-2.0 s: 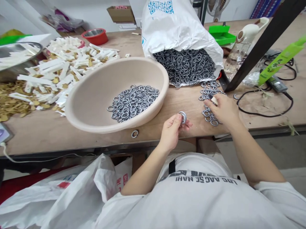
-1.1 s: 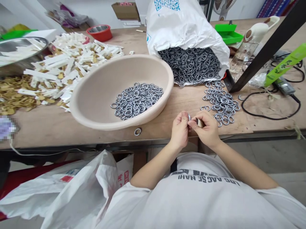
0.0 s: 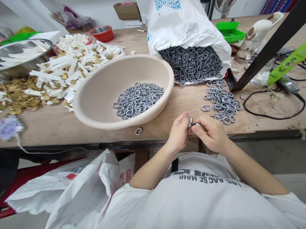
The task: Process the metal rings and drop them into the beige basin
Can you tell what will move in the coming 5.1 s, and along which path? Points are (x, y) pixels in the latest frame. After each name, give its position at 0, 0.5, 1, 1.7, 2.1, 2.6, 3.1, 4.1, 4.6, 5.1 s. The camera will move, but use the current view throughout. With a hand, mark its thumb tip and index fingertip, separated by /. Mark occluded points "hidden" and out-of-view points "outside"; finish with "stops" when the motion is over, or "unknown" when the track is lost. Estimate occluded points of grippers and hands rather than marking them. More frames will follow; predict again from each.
small white-handled knife: (195, 125) (209, 106) (202, 116) (193, 122) (203, 104) (195, 109) (196, 109) (191, 124) (205, 112) (217, 103)
bunch of metal rings: (189, 126) (186, 127) (191, 126) (188, 126) (183, 124) (178, 121) (179, 116) (186, 126) (190, 131) (186, 123)
metal ring: hidden hidden (193, 113) (189, 117) (196, 127) hidden hidden hidden hidden hidden
metal ring: hidden hidden (196, 113) (192, 113) (192, 113) (190, 113) (188, 112) (186, 120) (191, 128) hidden
left hand: (186, 111)/(188, 125) (185, 112)/(188, 126) (192, 110)/(195, 116) (190, 110)/(189, 121) (194, 118)/(193, 129) (180, 111)/(182, 114) (188, 112)/(188, 111) (182, 108)/(185, 125) (189, 117)/(190, 133) (188, 110)/(189, 116)
right hand: (192, 127)/(196, 130) (202, 108)/(207, 106) (192, 116)/(199, 119) (191, 123)/(194, 125) (200, 107)/(203, 114) (192, 110)/(196, 110) (192, 113)/(196, 114) (190, 125)/(195, 131) (210, 102)/(211, 113) (208, 103)/(211, 109)

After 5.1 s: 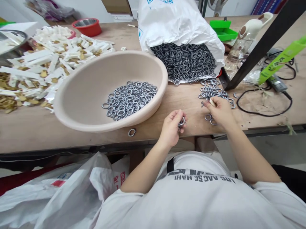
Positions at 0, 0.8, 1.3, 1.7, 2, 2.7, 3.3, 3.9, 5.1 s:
small white-handled knife: (211, 102) (202, 119) (201, 114) (199, 118) (188, 122) (193, 119) (193, 116) (186, 124) (196, 115)
bunch of metal rings: (181, 123) (180, 124) (174, 119) (173, 120) (172, 119) (173, 120) (178, 123) (182, 126) (179, 124)
metal ring: (203, 104) (188, 114) (188, 121) (182, 121) (182, 123) (184, 123) (185, 124) (183, 119) hidden
left hand: (183, 109)/(184, 115) (188, 113)/(184, 115) (186, 114)/(185, 114) (179, 111)/(181, 117) (182, 112)/(183, 118) (184, 114)/(183, 120) (182, 114)/(183, 125) (180, 112)/(182, 123) (181, 112)/(183, 117)
right hand: (203, 102)/(206, 108) (192, 118)/(190, 115) (189, 116)/(190, 117) (189, 118)/(191, 116) (188, 124)/(197, 131) (184, 121)/(187, 124) (185, 117)/(187, 121) (184, 129)/(194, 134) (187, 115)/(188, 120)

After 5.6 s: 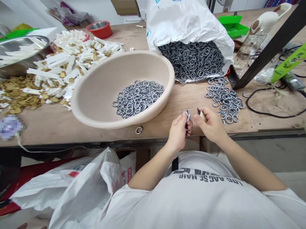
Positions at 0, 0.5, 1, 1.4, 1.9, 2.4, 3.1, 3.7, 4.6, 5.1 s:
small white-handled knife: (201, 114) (193, 123) (215, 102) (206, 113) (201, 117) (199, 119) (207, 113) (211, 109) (198, 122) (206, 107)
bunch of metal rings: (186, 125) (189, 126) (186, 125) (187, 123) (187, 120) (184, 121) (187, 123) (183, 123) (192, 131) (196, 139)
metal ring: hidden hidden hidden (194, 113) (194, 118) (191, 120) (194, 126) hidden hidden hidden
metal ring: hidden hidden hidden hidden hidden hidden hidden hidden (195, 119) (202, 129)
left hand: (188, 111)/(188, 123) (190, 112)/(189, 122) (189, 114)/(191, 118) (183, 106)/(193, 113) (193, 112)/(194, 120) (191, 111)/(192, 118) (193, 114)/(191, 121) (189, 110)/(185, 117) (196, 115)/(195, 126) (203, 123)/(198, 137)
right hand: (193, 116)/(196, 119) (190, 126)/(196, 131) (213, 104)/(218, 104) (198, 113)/(198, 115) (194, 122)/(191, 113) (194, 121)/(194, 122) (212, 106)/(214, 115) (208, 111)/(210, 113) (197, 125)/(204, 131) (206, 109)/(210, 120)

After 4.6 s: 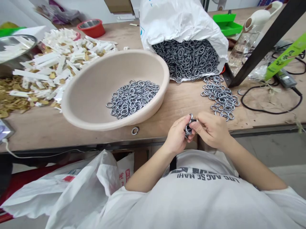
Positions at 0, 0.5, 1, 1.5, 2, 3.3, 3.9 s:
small white-handled knife: (194, 121) (202, 106) (212, 104) (201, 110) (201, 117) (215, 101) (203, 108)
bunch of metal rings: (188, 130) (192, 138) (180, 123) (187, 121) (190, 129) (185, 126) (192, 124)
metal ring: (191, 118) (197, 128) hidden hidden hidden hidden hidden
metal ring: hidden hidden (204, 107) (194, 115) hidden hidden hidden
left hand: (191, 114)/(191, 125) (198, 122)/(194, 135) (182, 110)/(184, 115) (196, 117)/(194, 124) (193, 115)/(194, 120) (190, 121)/(186, 119) (191, 113)/(195, 118)
right hand: (192, 124)/(200, 130) (201, 108)/(206, 118) (204, 106)/(207, 110) (193, 111)/(194, 118) (193, 119)/(189, 115) (213, 103)/(217, 103) (197, 108)/(194, 114)

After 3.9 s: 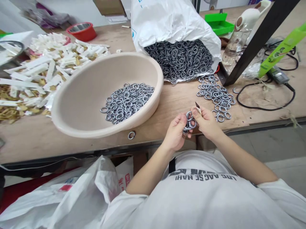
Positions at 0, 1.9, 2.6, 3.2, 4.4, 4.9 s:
small white-handled knife: (198, 109) (216, 95) (207, 91) (194, 110) (187, 108) (202, 90)
metal ring: hidden hidden (198, 93) (184, 120) hidden (129, 112)
right hand: (192, 109)/(190, 116) (208, 96)/(212, 101) (198, 93)/(202, 97) (186, 114)/(189, 117) (186, 111)/(192, 118) (200, 92)/(201, 89)

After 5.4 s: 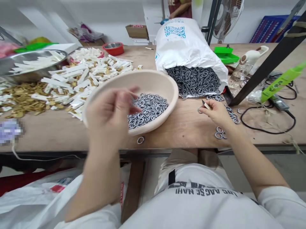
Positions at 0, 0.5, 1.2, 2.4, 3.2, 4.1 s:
small white-handled knife: (206, 105) (206, 125) (194, 129) (203, 105) (208, 122) (195, 134)
metal ring: (200, 111) (196, 122) (191, 126) hidden hidden hidden
metal ring: hidden hidden hidden hidden (197, 125) (191, 129)
left hand: (140, 103)/(150, 105) (194, 121)/(194, 129) (189, 122)/(188, 134) (191, 122)/(193, 118) (197, 122)/(198, 126) (191, 122)/(191, 133)
right hand: (199, 109)/(201, 108) (196, 123)/(196, 122) (191, 131)/(195, 139) (201, 107)/(202, 108) (196, 121)/(196, 122) (192, 137)/(196, 140)

